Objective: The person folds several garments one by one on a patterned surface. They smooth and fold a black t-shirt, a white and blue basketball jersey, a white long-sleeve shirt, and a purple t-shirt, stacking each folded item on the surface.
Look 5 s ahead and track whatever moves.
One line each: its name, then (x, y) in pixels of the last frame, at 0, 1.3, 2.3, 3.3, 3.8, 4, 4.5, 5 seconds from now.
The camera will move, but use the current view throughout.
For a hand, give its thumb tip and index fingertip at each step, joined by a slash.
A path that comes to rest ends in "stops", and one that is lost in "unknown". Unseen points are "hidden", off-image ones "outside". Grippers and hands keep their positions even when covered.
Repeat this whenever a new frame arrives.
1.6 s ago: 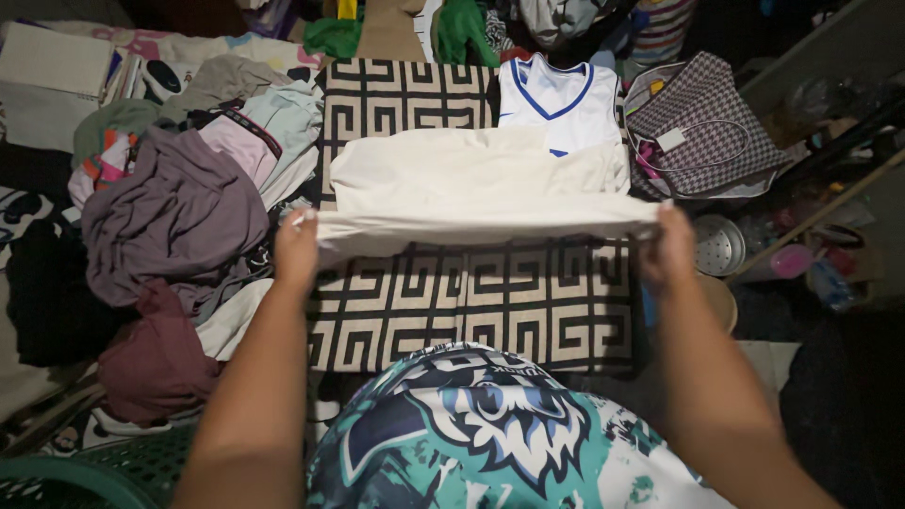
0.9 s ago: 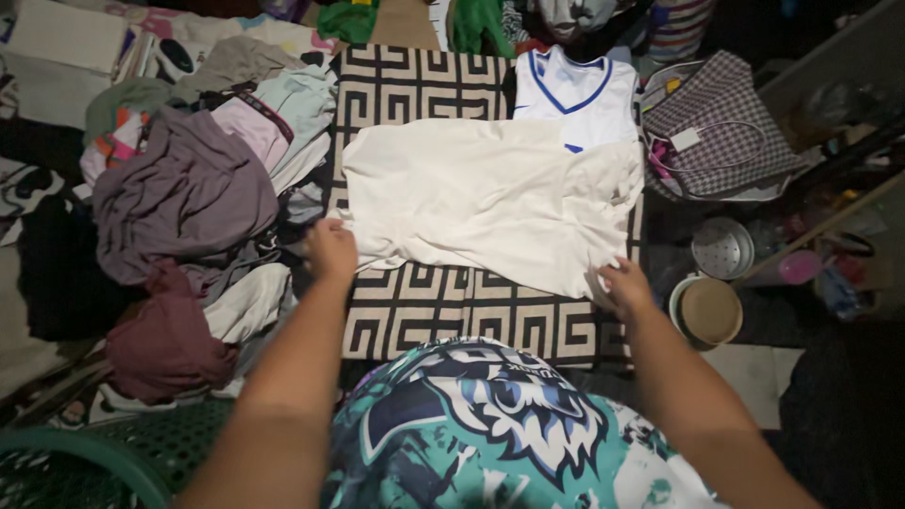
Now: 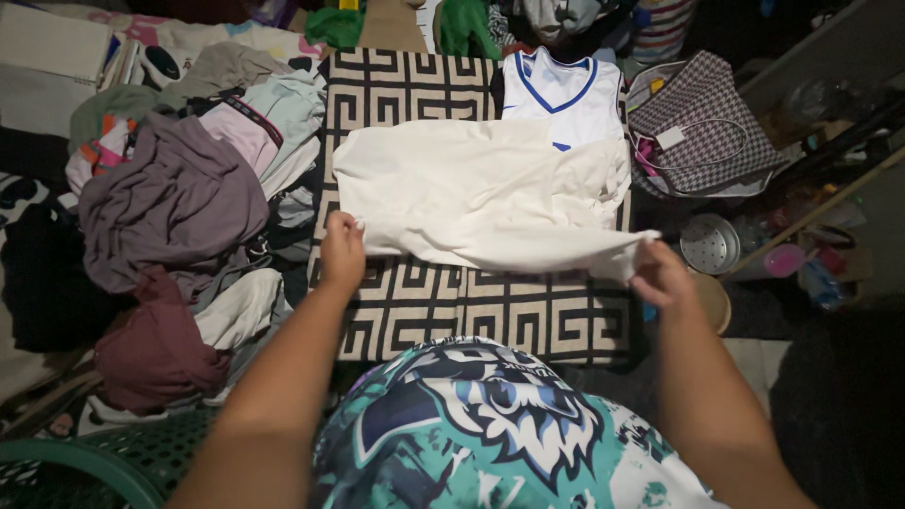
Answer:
cream white shirt with black logo: (484, 198) (589, 43) (483, 189) (474, 239) (477, 237) (471, 233) (472, 225) (487, 225)
left hand: (361, 225)/(353, 221) outside (344, 170)/(350, 170) (326, 295)/(311, 290) (388, 219)/(375, 200) (416, 210)/(399, 180) (390, 130)/(366, 124) (365, 119)/(354, 116)
right hand: (645, 240)/(639, 242) (869, 74)/(869, 65) (680, 213)/(677, 204) (628, 290)/(634, 282) (589, 210)/(587, 209) (560, 190)/(554, 205) (587, 168)/(583, 178) (636, 167)/(627, 172)

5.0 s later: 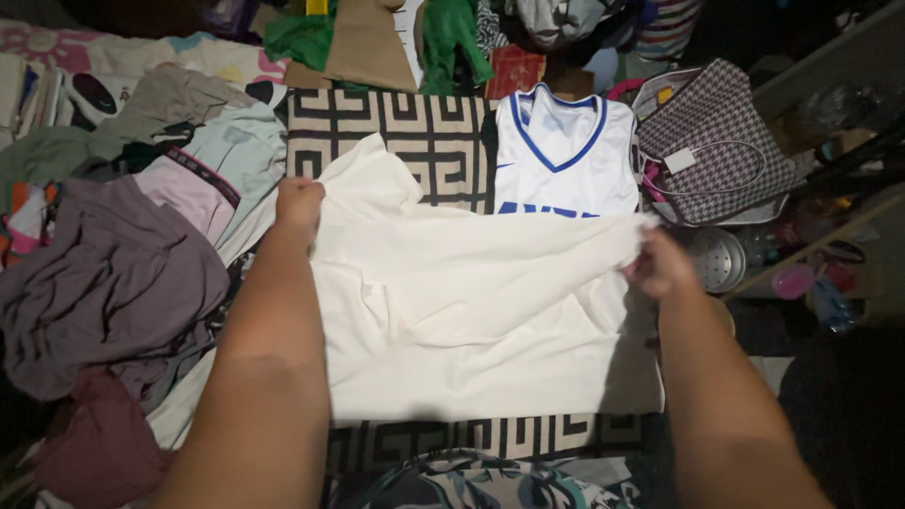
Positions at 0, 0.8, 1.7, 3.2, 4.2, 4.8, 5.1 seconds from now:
cream white shirt with black logo: (474, 304) (478, 311) (465, 354) (458, 356) (457, 356) (464, 355) (453, 363)
left hand: (322, 187)/(311, 180) (352, 177)/(338, 179) (303, 309)/(285, 314) (280, 410)/(290, 406) (387, 395)/(396, 374) (421, 385)/(429, 363) (415, 342)/(426, 329)
right hand: (643, 229)/(633, 232) (641, 229)/(622, 233) (654, 337)/(658, 338) (632, 357)/(658, 356) (618, 370)/(684, 384) (628, 372)/(635, 368) (612, 356)/(617, 335)

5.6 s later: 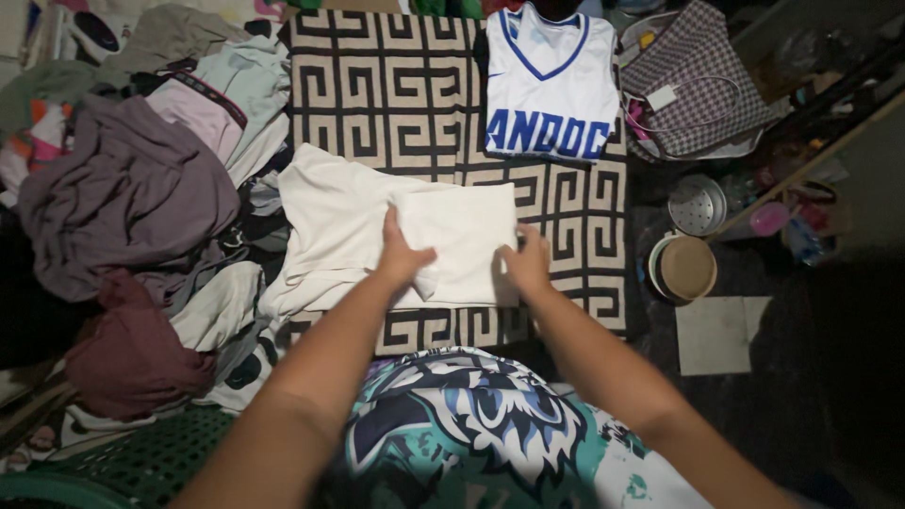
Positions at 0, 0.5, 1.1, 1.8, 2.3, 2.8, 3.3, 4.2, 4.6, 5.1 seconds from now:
cream white shirt with black logo: (393, 238) (388, 240) (329, 235) (450, 98) (555, 63) (550, 80) (545, 74) (536, 51) (324, 57) outside
white and blue basketball jersey: (549, 85) (549, 85) (549, 85) (549, 85) (549, 85) (549, 85) (549, 85) (552, 96) (361, 159) outside
left hand: (431, 250)/(395, 205) (451, 307)/(436, 249) (324, 283)/(336, 283) (387, 199)/(421, 201) (490, 90)/(497, 106) (520, 44)/(488, 20) outside (493, 58)/(504, 70) (273, 130)/(284, 130) outside
right hand: (502, 251)/(518, 229) (468, 228)/(463, 219) (371, 251)/(374, 242) (481, 106)/(471, 89) (563, 141)/(557, 98) (598, 90)/(620, 89) (614, 55)/(625, 51) (582, 55)/(562, 61) (385, 51)/(369, 53) outside

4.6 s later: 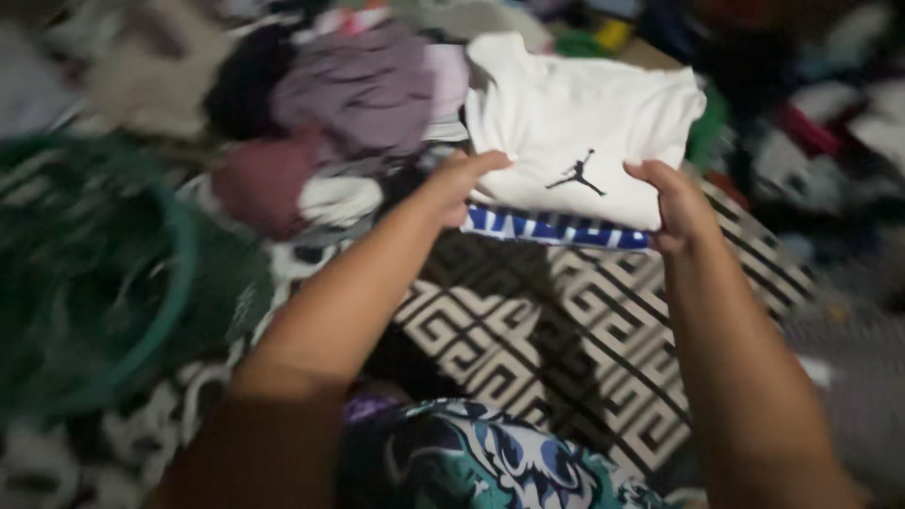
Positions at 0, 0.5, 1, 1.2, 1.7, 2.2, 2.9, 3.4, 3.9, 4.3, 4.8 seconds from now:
cream white shirt with black logo: (580, 139) (125, 179) (166, 313) (190, 314) (155, 303) (155, 303) hidden hidden hidden hidden hidden
white and blue basketball jersey: (559, 229) (135, 291) (174, 385) (193, 377) hidden hidden hidden hidden hidden hidden hidden
purple t-shirt: (353, 96) (353, 96) (353, 96) (353, 96) (353, 96) (353, 96) (395, 128) (389, 114) (574, 125) (598, 273) (624, 264)
left hand: (506, 160)/(510, 165) (37, 275)/(50, 257) (138, 379)/(144, 367) (165, 368)/(170, 360) (137, 240)/(112, 227) (356, 173)/(344, 154) (373, 130)/(338, 100) (366, 58)/(355, 63) (634, 84)/(654, 84) (681, 190)/(713, 186) (619, 229)/(638, 204)
right hand: (634, 168)/(617, 159) (153, 192)/(158, 182) (171, 312)/(185, 309) (184, 317)/(197, 314) (215, 261)/(208, 255) (527, 248)/(523, 241) (635, 272)/(625, 277) (597, 251)/(603, 245) (648, 208)/(662, 187) (680, 218)/(696, 222) (738, 227)/(717, 223)

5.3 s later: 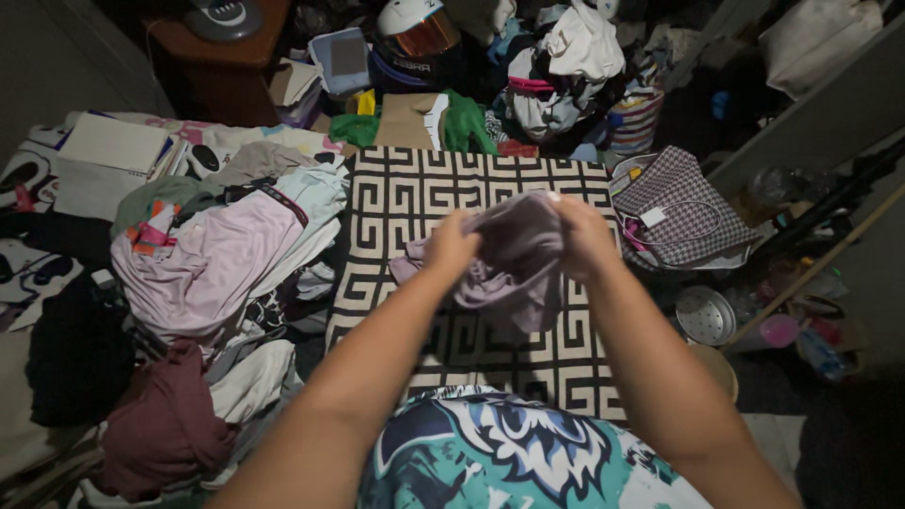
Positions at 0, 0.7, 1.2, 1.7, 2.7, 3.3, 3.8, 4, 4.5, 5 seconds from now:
purple t-shirt: (506, 266) (506, 271) (465, 262) (503, 286) (500, 231) (461, 228) (515, 253) (527, 258) (526, 216) (520, 244)
left hand: (476, 236)/(468, 216) (495, 250)/(495, 233) (545, 278)/(562, 258) (509, 279)/(511, 235) (506, 232)/(525, 230) (400, 165)/(416, 175) (609, 291)/(619, 285) (549, 223)/(542, 183) (466, 226)/(474, 226) (619, 243)/(613, 226)
right hand: (556, 200)/(543, 204) (531, 205)/(527, 194) (485, 258)/(483, 251) (478, 252)/(464, 244) (562, 180)/(542, 164) (594, 262)/(588, 264) (483, 215)/(485, 209) (479, 219)/(467, 220) (610, 138)/(590, 123) (581, 250)/(592, 239)

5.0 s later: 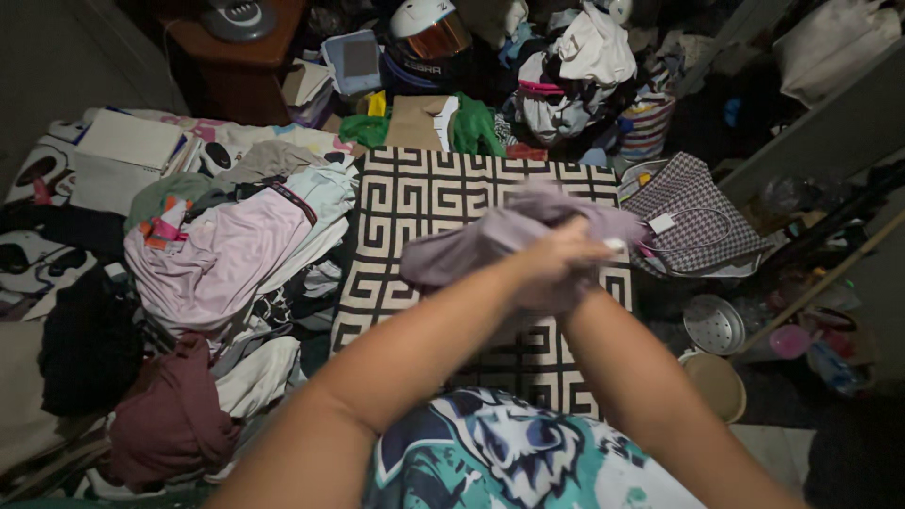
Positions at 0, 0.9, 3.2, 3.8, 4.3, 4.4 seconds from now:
purple t-shirt: (520, 243) (483, 221) (479, 288) (476, 288) (509, 204) (523, 205)
left hand: (617, 244)/(612, 227) (382, 192)/(391, 194) (374, 244)/(356, 242) (379, 278)/(375, 280) (304, 159)/(308, 150) (288, 145)/(293, 138)
right hand: (582, 251)/(593, 240) (648, 186)/(650, 157) (611, 262)/(604, 270) (572, 308)/(578, 310) (795, 198)/(772, 182) (849, 187)/(823, 170)

